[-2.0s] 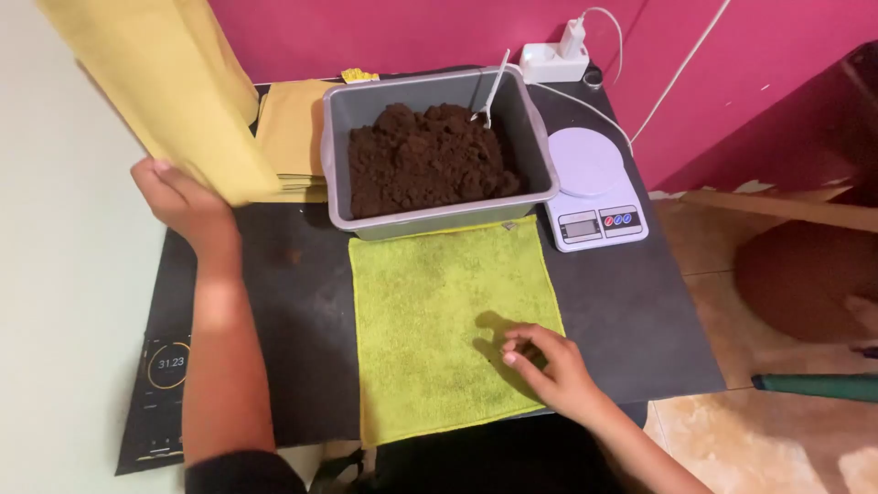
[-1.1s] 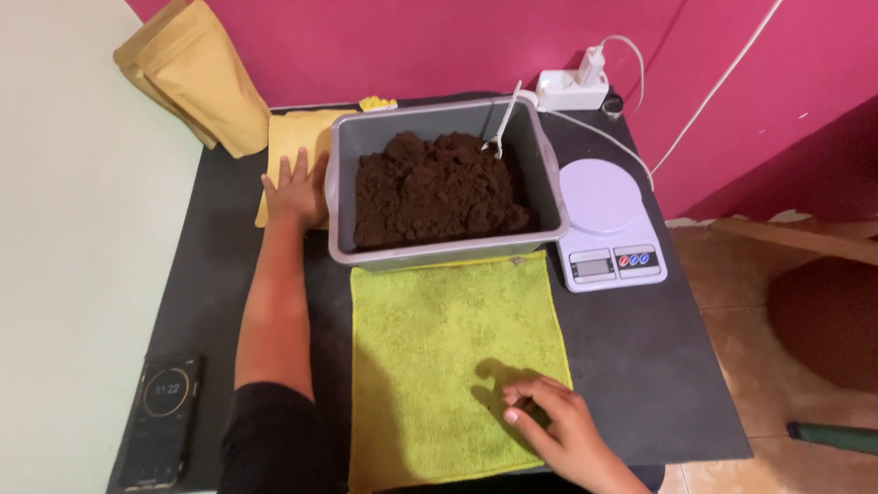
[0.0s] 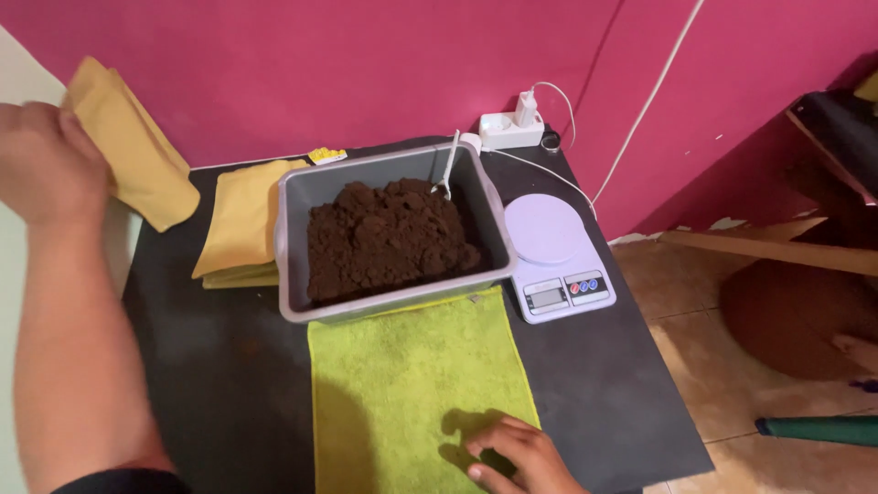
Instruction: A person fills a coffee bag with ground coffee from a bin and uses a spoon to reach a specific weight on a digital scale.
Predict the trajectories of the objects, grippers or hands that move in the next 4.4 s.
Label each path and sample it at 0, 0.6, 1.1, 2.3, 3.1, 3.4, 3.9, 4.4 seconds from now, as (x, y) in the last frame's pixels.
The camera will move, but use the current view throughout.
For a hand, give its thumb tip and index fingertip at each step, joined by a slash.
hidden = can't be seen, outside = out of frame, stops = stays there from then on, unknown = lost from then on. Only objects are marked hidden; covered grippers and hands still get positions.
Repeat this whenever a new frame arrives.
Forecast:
kraft paper coffee pouch: (110, 130) outside (479, 485) (424, 447) (424, 445) (424, 445) (434, 478) (447, 486)
left hand: (68, 120)/(57, 125) outside outside/(462, 337) (478, 484)/(408, 358) outside/(421, 377) outside/(432, 373) (451, 426)/(443, 414) (430, 444)/(434, 416)
right hand: (470, 465)/(472, 452) outside/(502, 482) outside/(512, 360) (505, 455)/(442, 431) (501, 449)/(434, 408) (467, 426)/(447, 414) (463, 465)/(467, 457) (489, 430)/(471, 441)

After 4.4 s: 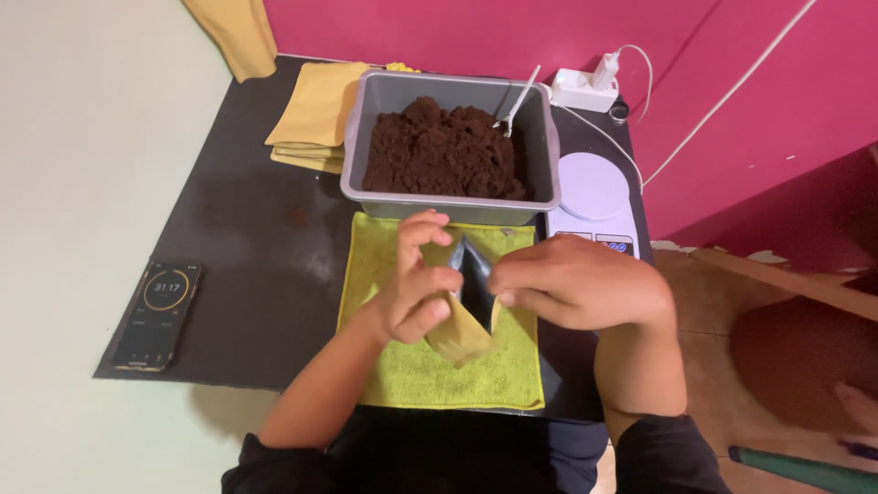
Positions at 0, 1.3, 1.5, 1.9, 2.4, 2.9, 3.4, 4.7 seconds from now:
kraft paper coffee pouch: (468, 302) (461, 296) (442, 293) (446, 285) (367, 169) (538, 49) (389, 114) (384, 142)
left hand: (446, 304)/(454, 289) (430, 272)/(425, 240) (437, 343)/(443, 207) (461, 325)/(467, 228) (421, 196)/(369, 108) (353, 162)/(325, 117) (399, 221)/(359, 168) (393, 214)/(364, 170)
right hand: (505, 293)/(486, 300) (485, 331)/(506, 300) (463, 307)/(492, 295) (475, 325)/(473, 314) (504, 181)/(443, 153) (590, 42)/(627, 25) (379, 113)/(409, 44) (405, 156)/(434, 156)

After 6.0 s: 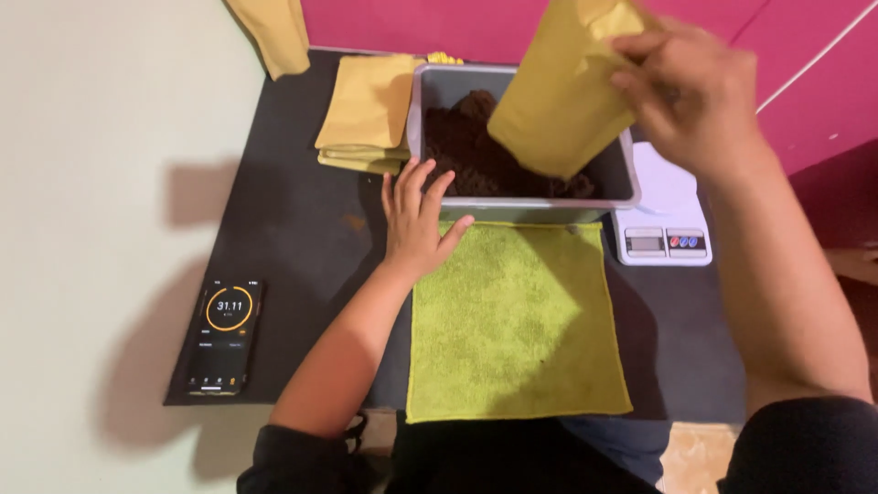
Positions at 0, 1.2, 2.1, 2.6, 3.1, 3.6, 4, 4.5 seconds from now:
kraft paper coffee pouch: (569, 85) (675, 149) (676, 272) (677, 354) (663, 405) (629, 311) (616, 289) (583, 291)
left hand: (469, 219)/(450, 180) (466, 218)/(448, 181) (472, 227)/(451, 192) (791, 473)/(794, 389) (711, 456)/(735, 395) (597, 391)/(575, 362) (557, 365)/(557, 370) (545, 358)/(535, 361)
right hand: (612, 75)/(623, 84) (737, 186)/(744, 191) outside (678, 303)/(661, 293) (622, 341)/(615, 334) (622, 348)/(623, 336) (597, 359)/(598, 358) (601, 356)/(593, 361)

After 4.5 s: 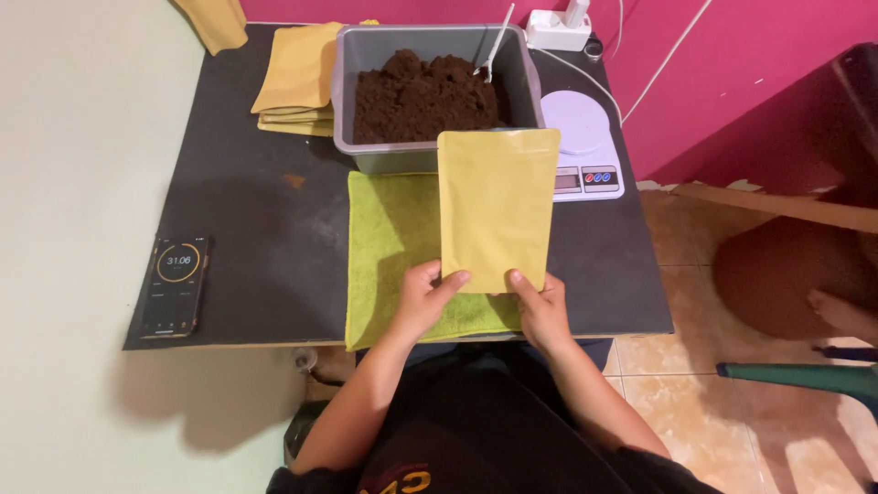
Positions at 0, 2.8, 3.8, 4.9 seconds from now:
kraft paper coffee pouch: (495, 210) (305, 51) stops
kraft paper coffee pouch: (215, 23) outside (511, 225) (462, 190)
left hand: (468, 276)/(462, 281) outside (498, 196)/(483, 157) (509, 263)/(436, 139)

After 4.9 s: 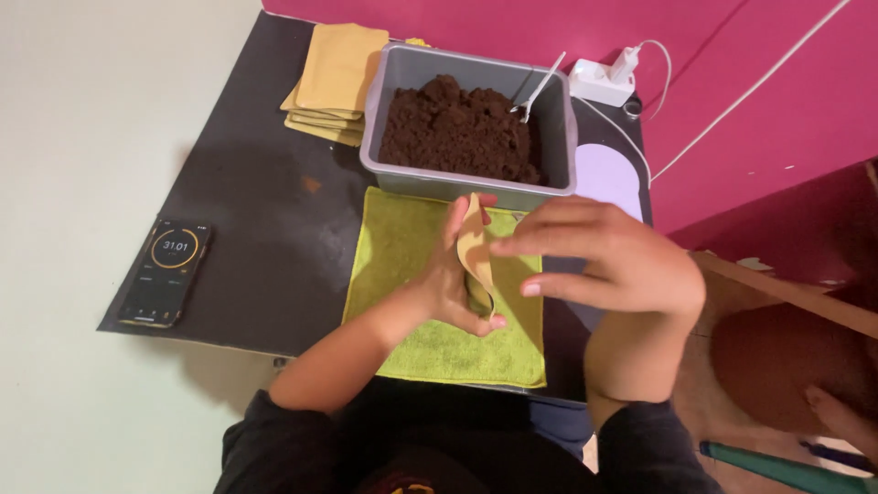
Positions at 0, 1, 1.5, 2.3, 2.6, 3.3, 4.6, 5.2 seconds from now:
kraft paper coffee pouch: (476, 257) (480, 262) (477, 254) (486, 264) (494, 265) (490, 260) (499, 255) (497, 270)
left hand: (508, 326)/(458, 191) (490, 336)/(455, 200) (485, 338)/(457, 191) (461, 250)/(481, 221) (476, 244)/(482, 223) (464, 244)/(457, 235) (484, 334)/(477, 190) (481, 332)/(505, 216)
right hand: (524, 289)/(491, 247) (475, 251)/(459, 249) (476, 245)/(467, 243) (489, 249)/(485, 259) (502, 246)/(506, 257) (492, 246)/(495, 260) (496, 291)/(517, 277) (479, 337)/(530, 311)

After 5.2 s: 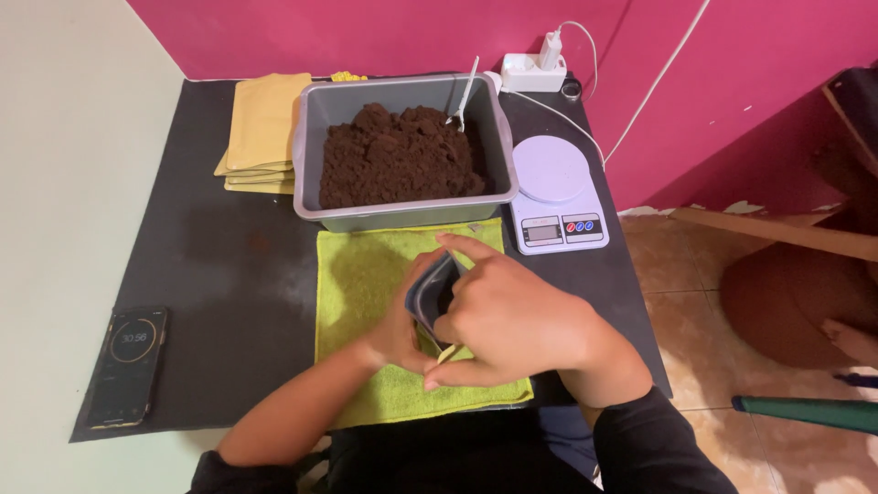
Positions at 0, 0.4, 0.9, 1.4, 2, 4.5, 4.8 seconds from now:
kraft paper coffee pouch: (436, 305) (436, 303) (422, 292) (460, 291) (441, 394) (367, 73) (409, 28)
left hand: (434, 372)/(440, 243) (434, 366)/(448, 256) (432, 342)/(429, 242) (454, 337)/(447, 263) (421, 381)/(433, 324) (414, 257)/(410, 240) (401, 259)/(398, 247)
right hand: (423, 385)/(477, 341) (426, 379)/(463, 346) (429, 371)/(419, 324) (497, 378)/(499, 320) (499, 286)/(466, 281) (341, 24)/(391, 17) outside

